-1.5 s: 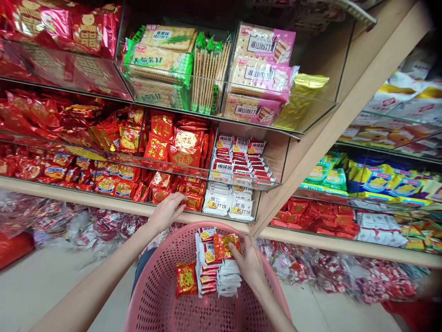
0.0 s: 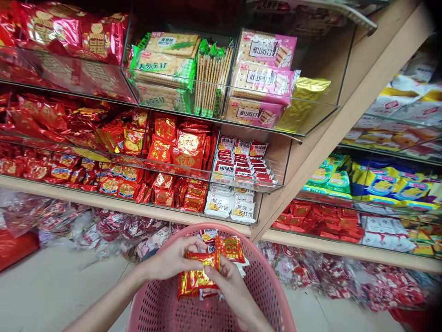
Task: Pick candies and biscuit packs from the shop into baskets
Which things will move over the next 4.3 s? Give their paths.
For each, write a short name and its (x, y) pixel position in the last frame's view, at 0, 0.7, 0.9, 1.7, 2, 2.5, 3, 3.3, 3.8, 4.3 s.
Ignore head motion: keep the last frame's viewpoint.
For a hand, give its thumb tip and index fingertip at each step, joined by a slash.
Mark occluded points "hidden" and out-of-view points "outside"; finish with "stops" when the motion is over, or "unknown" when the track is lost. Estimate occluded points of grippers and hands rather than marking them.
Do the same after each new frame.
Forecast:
red and gold candy packet: (202, 271) (206, 266) (206, 266) (205, 267) (205, 267) (206, 268) (209, 260) (210, 258) (216, 259) (217, 264)
red and gold candy packet: hidden hidden hidden hidden hidden hidden (188, 205) (190, 233) (192, 249) (198, 256)
left hand: (204, 265)/(208, 253) (187, 186)/(186, 181) (197, 183)/(190, 181) (195, 180)/(187, 180) (194, 179)/(186, 179) (188, 178)/(181, 176) (184, 202)/(182, 205) (184, 234)/(182, 232) (186, 249)/(186, 245) (192, 255)/(191, 250)
right hand: (206, 265)/(203, 259) (210, 262)/(207, 258) (210, 262)/(206, 259) (209, 263)/(206, 261) (209, 262)/(206, 260) (209, 263)/(206, 259) (214, 256)/(213, 254) (219, 251)/(216, 251) (221, 253)/(218, 253) (219, 255)/(216, 254)

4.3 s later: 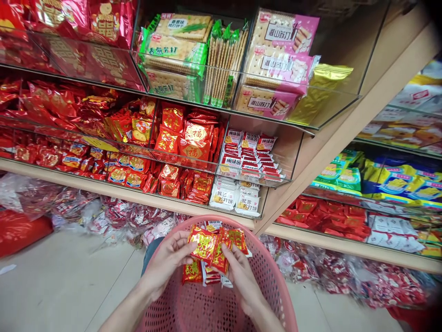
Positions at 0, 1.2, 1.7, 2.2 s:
red and gold candy packet: (221, 253) (194, 299) hidden hidden
red and gold candy packet: (203, 244) (191, 293) (194, 270) (198, 263)
left hand: (198, 243)/(196, 238) (178, 323)/(188, 272) (184, 291)/(196, 252) (188, 281)/(200, 243)
right hand: (223, 244)/(220, 244) (183, 306)/(191, 297) (190, 295)/(192, 296) (181, 313)/(185, 304)

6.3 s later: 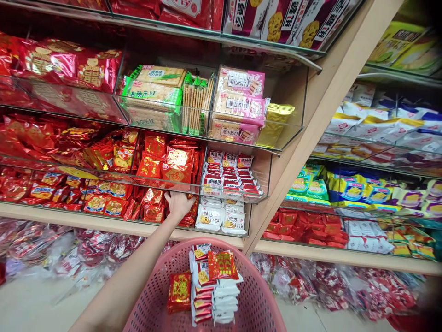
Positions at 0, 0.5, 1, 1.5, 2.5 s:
bunch of red and gold candy packets: hidden (188, 202) (188, 228) (198, 277) (170, 331)
left hand: (193, 197)/(185, 191) (190, 204)/(179, 197) (192, 238)/(181, 213) (201, 294)/(192, 253) outside/(162, 296)

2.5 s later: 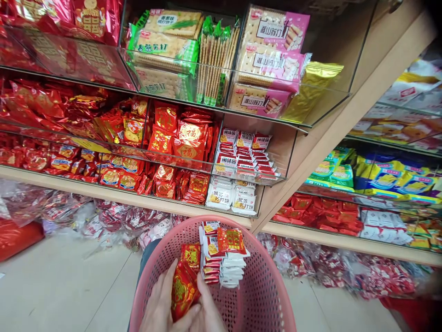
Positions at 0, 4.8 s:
bunch of red and gold candy packets: (183, 290) (196, 254)
left hand: (187, 299)/(175, 261) (232, 250)/(239, 223)

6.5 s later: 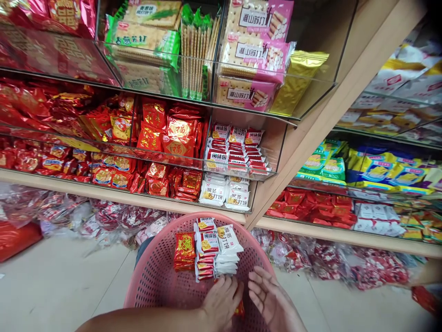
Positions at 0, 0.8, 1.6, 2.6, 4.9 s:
red and gold snack packets: (238, 303) (228, 298) (228, 298) hidden hidden
red and gold snack packet: hidden (185, 184) (188, 198) (236, 302) (233, 293)
left hand: (239, 318)/(243, 285) (188, 188)/(191, 188) (184, 193)/(184, 195) (238, 323)/(240, 282) (188, 184)/(191, 176)
right hand: (266, 278)/(256, 268) (263, 276)/(256, 267) (245, 262)/(239, 255) (259, 273)/(268, 260) unknown

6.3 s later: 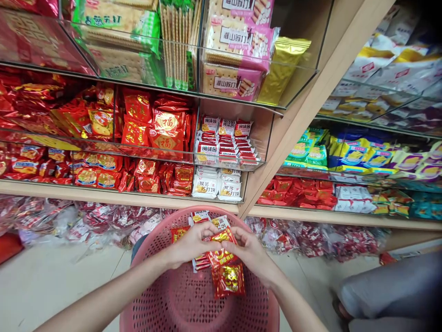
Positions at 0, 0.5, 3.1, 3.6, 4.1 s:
red and gold snack packet: (222, 247) (229, 277) stops
left hand: (224, 246)/(220, 240) (229, 274)/(218, 273) (182, 173)/(186, 169) (179, 177)/(183, 172) (171, 180)/(178, 174)
right hand: (225, 242)/(221, 234) (237, 274)/(238, 268) unknown

